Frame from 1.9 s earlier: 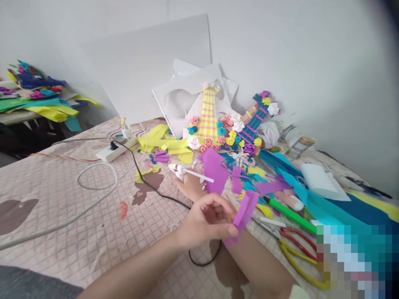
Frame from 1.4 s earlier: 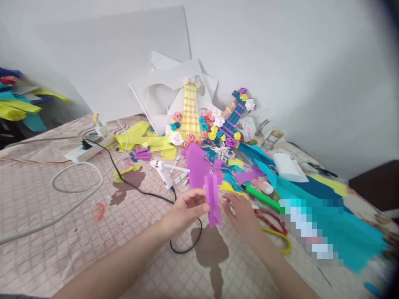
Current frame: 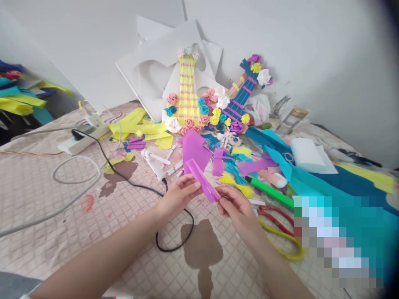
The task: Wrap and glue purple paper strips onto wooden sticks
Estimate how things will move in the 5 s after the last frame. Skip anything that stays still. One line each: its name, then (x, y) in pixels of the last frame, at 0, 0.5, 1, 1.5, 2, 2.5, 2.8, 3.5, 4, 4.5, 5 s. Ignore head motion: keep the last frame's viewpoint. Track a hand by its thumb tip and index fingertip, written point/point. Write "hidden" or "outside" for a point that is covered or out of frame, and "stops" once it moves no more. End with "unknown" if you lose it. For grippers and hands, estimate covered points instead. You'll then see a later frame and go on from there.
thin wooden stick: (211, 185) (209, 186) (207, 186) (206, 187) (206, 188) (206, 189) stops
left hand: (201, 184)/(201, 179) (202, 185)/(204, 180) (202, 186)/(205, 180) (202, 186)/(206, 178) (202, 187)/(207, 181) (203, 188)/(208, 182) (203, 189)/(208, 181) (203, 189)/(206, 183) (203, 190)/(206, 182) (203, 190)/(207, 185) (203, 190)/(206, 181)
right hand: (219, 199)/(213, 192) (220, 201)/(210, 190) (217, 204)/(208, 192) (216, 207)/(207, 192) (218, 206)/(207, 194) (217, 207)/(207, 196) stops

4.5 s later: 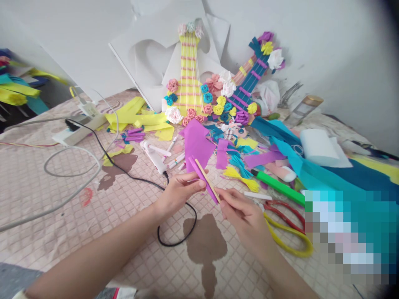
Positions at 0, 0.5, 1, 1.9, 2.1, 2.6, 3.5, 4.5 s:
folded purple paper strip: (203, 180) (203, 180) (204, 181) (204, 181) (203, 181) (203, 179) (204, 180) (194, 171)
thin wooden stick: (209, 184) (210, 185) (209, 186) (212, 193) (213, 192) (213, 192) (232, 181) (210, 185)
left hand: (207, 184)/(211, 179) (207, 184)/(210, 175) (207, 184)/(210, 174) (206, 183)/(210, 175) (206, 183)/(210, 175) (205, 182)/(208, 173) (204, 184)/(210, 173) (196, 174)/(198, 166)
right hand: (222, 203)/(210, 190) (221, 204)/(209, 190) (219, 205)/(207, 191) (218, 206)/(209, 191) (219, 204)/(211, 191) (220, 207)/(214, 195) (233, 192)/(229, 194) (222, 199)/(220, 206)

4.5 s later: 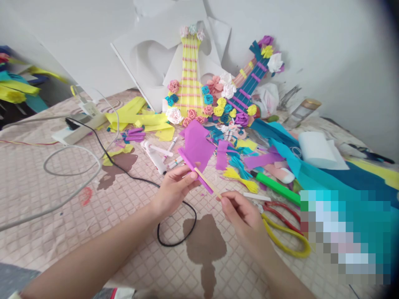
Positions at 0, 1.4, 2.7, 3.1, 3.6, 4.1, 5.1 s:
folded purple paper strip: (195, 171) (205, 184) (205, 187) stops
thin wooden stick: (210, 185) (213, 185) (212, 190) (212, 191) (214, 194) (201, 218) (212, 190)
left hand: (197, 174)/(199, 166) (207, 190)/(213, 181) (211, 193)/(216, 190) (211, 194)/(215, 190) (212, 195)/(216, 188) (211, 195)/(214, 186) (208, 190)/(214, 181)
right hand: (222, 199)/(220, 207) (223, 204)/(223, 200) (224, 209)/(219, 206) (226, 211)/(220, 210) (227, 214)/(222, 209) (224, 232)/(218, 230) (224, 211)/(219, 211)

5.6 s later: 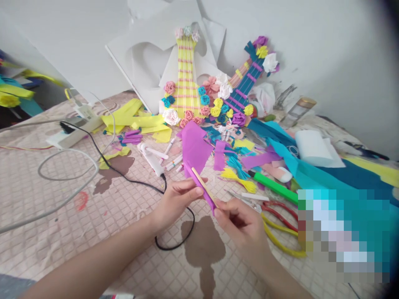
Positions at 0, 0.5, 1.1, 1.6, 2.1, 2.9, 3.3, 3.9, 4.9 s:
folded purple paper strip: (200, 187) (201, 186) (199, 183) (197, 179) (199, 183) (207, 197) (204, 198) (206, 200) (193, 193)
thin wooden stick: (207, 189) (206, 190) (208, 190) (212, 187) (219, 191) hidden hidden hidden (225, 201)
left hand: (204, 191)/(209, 182) (205, 189)/(210, 183) (202, 184)/(208, 179) (200, 181)/(204, 175) (200, 183)/(207, 177) (211, 196)/(212, 203) (212, 200)/(211, 204) (210, 202)/(208, 211) (197, 193)/(189, 203)
right hand: (216, 212)/(214, 216) (217, 214)/(213, 216) (218, 211)/(214, 210) (223, 208)/(218, 203) (222, 194)/(219, 195) (216, 179)/(213, 178) (213, 181)/(211, 185) (214, 189)/(212, 197) (278, 226)/(272, 212)

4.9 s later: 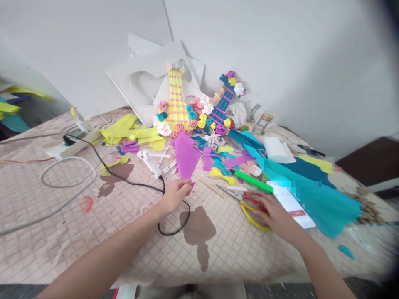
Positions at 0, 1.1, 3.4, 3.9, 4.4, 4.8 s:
folded purple paper strip: (188, 186) (200, 192) (189, 198) stops
scissors with red and yellow handles: (248, 204) (221, 185) hidden (234, 211) (234, 211) (234, 208)
left hand: (191, 186)/(185, 194) (204, 193)/(197, 206) (201, 186)/(206, 184) stops
right hand: (254, 208)/(250, 199) (203, 195)/(216, 186) unknown

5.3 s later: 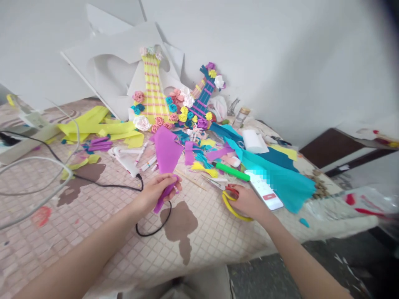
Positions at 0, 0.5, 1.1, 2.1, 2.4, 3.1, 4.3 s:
white hot glue gun: (125, 160) (125, 160) (125, 160) (125, 160) (125, 160) (125, 160) (200, 136)
folded purple paper strip: (166, 194) (170, 193) (169, 189) (160, 197) (161, 197) (175, 181) (157, 187)
left hand: (179, 178)/(179, 182) (181, 179)/(182, 180) (177, 177)/(181, 166) (176, 186)/(182, 185) (178, 184)/(184, 183) (181, 183)/(186, 183) (164, 177)/(171, 180)
right hand: (226, 198)/(229, 195) (218, 184)/(217, 181) (174, 177)/(171, 182) (175, 193)/(172, 183) (175, 190)/(171, 181) (187, 169)/(183, 175) (189, 145)/(190, 146)

